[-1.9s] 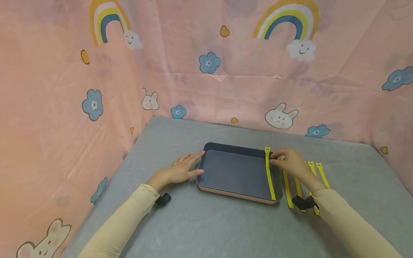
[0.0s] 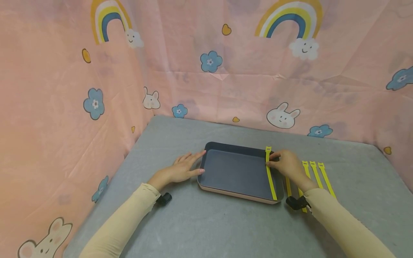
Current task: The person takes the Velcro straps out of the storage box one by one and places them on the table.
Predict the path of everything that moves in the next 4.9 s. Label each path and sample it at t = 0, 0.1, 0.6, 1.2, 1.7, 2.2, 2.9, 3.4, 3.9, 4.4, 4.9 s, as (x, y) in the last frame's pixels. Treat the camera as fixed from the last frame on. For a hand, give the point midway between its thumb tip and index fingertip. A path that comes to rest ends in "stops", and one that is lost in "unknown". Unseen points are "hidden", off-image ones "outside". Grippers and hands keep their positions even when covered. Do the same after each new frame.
yellow Velcro strap: (270, 173) (270, 173) (269, 173) (270, 174) (271, 170) (272, 164) (278, 160) (283, 154) (292, 152) (304, 146) (310, 145)
right hand: (273, 162) (272, 162) (272, 161) (273, 161) (274, 157) (277, 148) (286, 145) (295, 141) (305, 143) (316, 139) (322, 139)

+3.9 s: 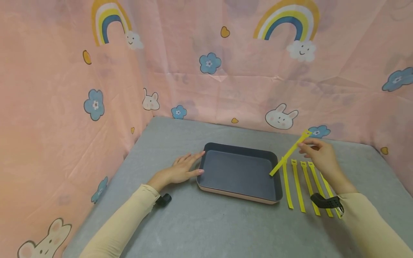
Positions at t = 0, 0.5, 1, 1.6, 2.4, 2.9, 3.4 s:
yellow Velcro strap: (290, 153) (302, 146) (308, 146) (320, 150) (341, 167) (345, 181) (342, 191)
right hand: (303, 143) (314, 140) (320, 139) (332, 141) (346, 151) (346, 163) (340, 173)

